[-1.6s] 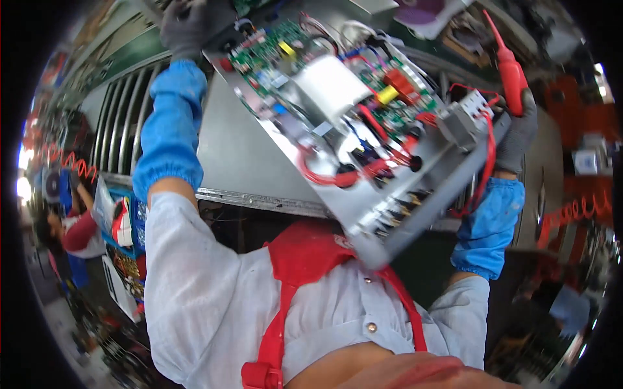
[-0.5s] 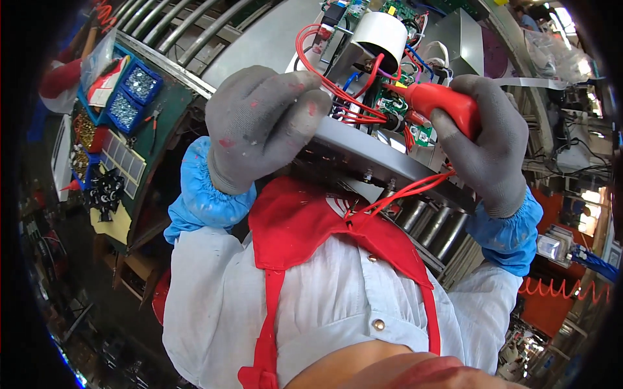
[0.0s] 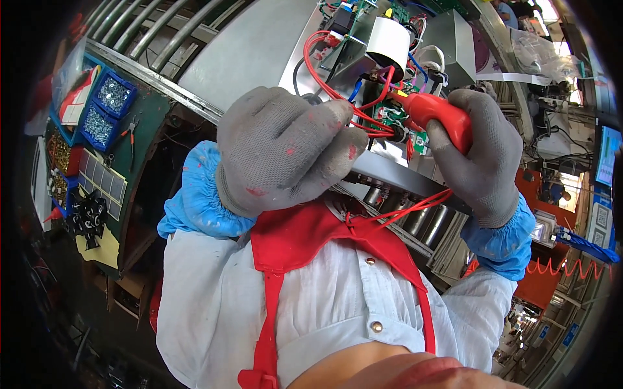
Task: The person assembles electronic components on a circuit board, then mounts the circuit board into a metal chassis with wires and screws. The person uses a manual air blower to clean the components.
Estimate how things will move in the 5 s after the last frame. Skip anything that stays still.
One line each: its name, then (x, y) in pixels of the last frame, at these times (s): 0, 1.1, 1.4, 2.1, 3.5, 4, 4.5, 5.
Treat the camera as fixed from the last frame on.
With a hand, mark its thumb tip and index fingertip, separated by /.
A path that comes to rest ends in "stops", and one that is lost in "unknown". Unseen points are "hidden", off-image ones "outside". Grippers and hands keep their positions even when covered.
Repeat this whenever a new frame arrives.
metal chassis with circuit boards and wires: (380, 88) (374, 85) (385, 85) (388, 100) (375, 98) (381, 98) (392, 95) (408, 72)
red squeeze bottle with long nozzle: (436, 117) (423, 117) (456, 117) (456, 101) (443, 94) (450, 91) (478, 103) (466, 45)
left hand: (342, 141)/(344, 114) (348, 147)/(346, 112) (338, 140)/(343, 112) (266, 120)/(261, 97) (256, 118)/(251, 93) (269, 117)/(259, 92) (261, 116)/(255, 95) (298, 133)/(305, 105)
right hand: (436, 126)/(454, 101) (429, 133)/(439, 107) (462, 131)/(471, 105) (470, 107)/(470, 94) (458, 100)/(452, 85) (464, 95)/(459, 82) (489, 110)/(493, 95) (473, 50)/(481, 40)

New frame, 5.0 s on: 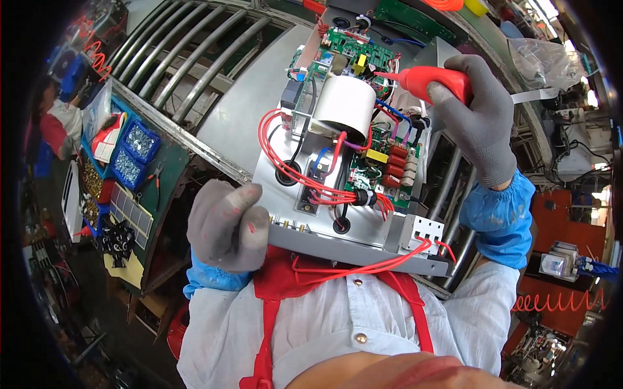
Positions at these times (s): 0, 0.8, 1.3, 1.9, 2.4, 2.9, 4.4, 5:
metal chassis with circuit boards and wires: (355, 136) (359, 166) (340, 192) (363, 160) (415, 167) (406, 100) (434, 121) (434, 119)
red squeeze bottle with long nozzle: (430, 83) (474, 183) (477, 227) (467, 289) (445, 282) (412, 174) (497, 118) (492, 115)
left hand: (253, 209)/(250, 189) (199, 210)/(216, 172) (233, 188)/(251, 176) (239, 171)/(258, 150) (197, 145)/(241, 128) (266, 12)/(298, 22) (389, 88)/(371, 78) (386, 87)/(371, 80)
right hand: (437, 87)/(448, 70) (486, 202)/(465, 184) (460, 250)/(470, 227) (461, 322)/(466, 293) (443, 312)/(445, 287) (433, 213)/(426, 189) (499, 119)/(506, 108) (493, 114)/(501, 103)

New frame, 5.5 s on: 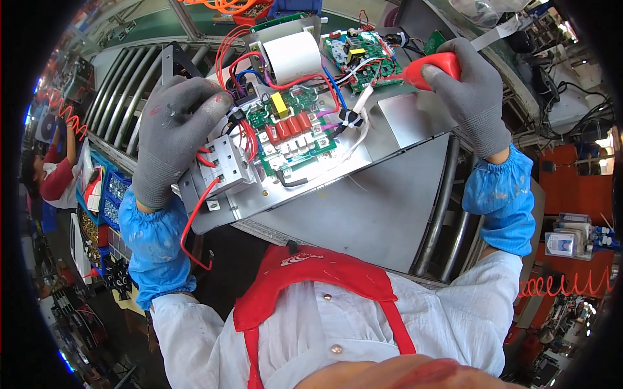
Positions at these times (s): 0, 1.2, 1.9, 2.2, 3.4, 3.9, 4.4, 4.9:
metal chassis with circuit boards and wires: (311, 107) (310, 106) (308, 108) (309, 119) (281, 146) (298, 207) stops
red squeeze bottle with long nozzle: (428, 71) (431, 72) (430, 72) (471, 80) (429, 233) (418, 296) (419, 252) (400, 239)
left hand: (221, 103)/(216, 97) (222, 102)/(218, 95) (220, 102)/(217, 98) (208, 101)/(210, 94) (147, 117)/(148, 107) (387, 212)/(409, 198) (395, 187)/(413, 169) (396, 190)/(414, 170)
right hand: (428, 68)/(440, 53) (433, 71)/(446, 59) (432, 70)/(444, 59) (494, 85)/(488, 82) (442, 234)/(416, 223) (420, 326)/(450, 300) (415, 261)/(441, 271) (396, 249)/(423, 253)

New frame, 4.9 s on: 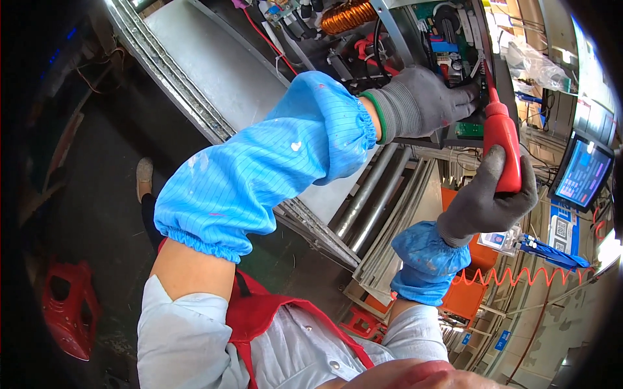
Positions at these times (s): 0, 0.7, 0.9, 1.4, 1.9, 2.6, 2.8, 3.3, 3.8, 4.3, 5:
red squeeze bottle with long nozzle: (500, 143) (503, 137) (500, 146) (500, 148) (487, 192) (462, 157) (461, 152) (468, 149) (467, 173) (464, 118) (461, 89)
left hand: (449, 111)/(469, 106) (449, 111)/(473, 106) (451, 110)/(473, 107) (450, 111)/(471, 109) (402, 119)/(429, 110) (419, 103)/(427, 86) (417, 105)/(424, 85) (417, 104)/(426, 87) (414, 101)/(429, 87) (401, 83)/(420, 67) (403, 91)/(418, 73)
right hand: (501, 149)/(522, 160) (499, 141)/(526, 152) (495, 148)/(525, 163) (501, 153)/(521, 166) (487, 204)/(511, 208) (463, 165)/(483, 169) (462, 161)/(484, 165) (468, 154)/(490, 159) (469, 183)/(493, 187) (460, 128)/(498, 133) (456, 88)/(486, 91)

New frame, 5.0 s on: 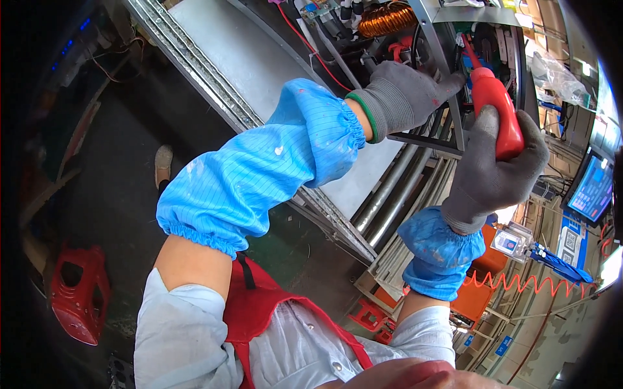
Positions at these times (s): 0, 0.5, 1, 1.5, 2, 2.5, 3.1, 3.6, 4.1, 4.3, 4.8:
red squeeze bottle with long nozzle: (494, 109) (495, 83) (433, 180) (363, 163) (367, 156) (375, 155) (381, 138) (386, 133) (384, 99) (381, 97) (383, 94)
left hand: (435, 98)/(450, 81) (421, 97)/(451, 83) (381, 191)/(378, 184) (360, 155)/(351, 166) (363, 143)/(355, 150) (368, 141)/(361, 147) (376, 125)/(375, 127) (380, 124)/(370, 119) (391, 106)/(381, 89) (385, 103)/(376, 88) (392, 100)/(374, 91)
right hand: (490, 109)/(517, 114) (489, 78)/(512, 69) (443, 194)/(449, 193) (363, 168)/(351, 177) (364, 155)/(354, 161) (374, 155)/(361, 157) (383, 137)/(374, 129) (391, 128)/(377, 129) (367, 103)/(377, 91) (362, 100)/(373, 89) (355, 106)/(371, 91)

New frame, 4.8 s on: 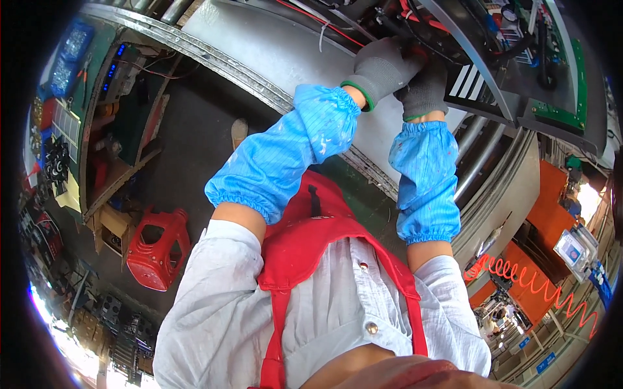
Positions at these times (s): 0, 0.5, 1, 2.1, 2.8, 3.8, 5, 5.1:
red squeeze bottle with long nozzle: (417, 53) (404, 76) (170, 122) (96, 37) stops
orange-handled cutting pliers: (83, 75) (83, 75) (83, 75) (83, 75) (379, 113) hidden (356, 88) (337, 75)
left hand: (426, 59)/(409, 51) (406, 77)/(394, 69) (189, 109)/(190, 106) (72, 92)/(72, 89) (371, 82)/(363, 96) (400, 83)/(396, 92) (308, 70)/(307, 62) (305, 53)/(305, 41)
right hand: (396, 69)/(412, 50) (406, 69)/(398, 59) (253, 144)/(251, 146) (152, 115)/(169, 107) (363, 137)/(348, 107) (417, 79)/(401, 68) (354, 114)/(368, 85) (348, 100)/(365, 67)

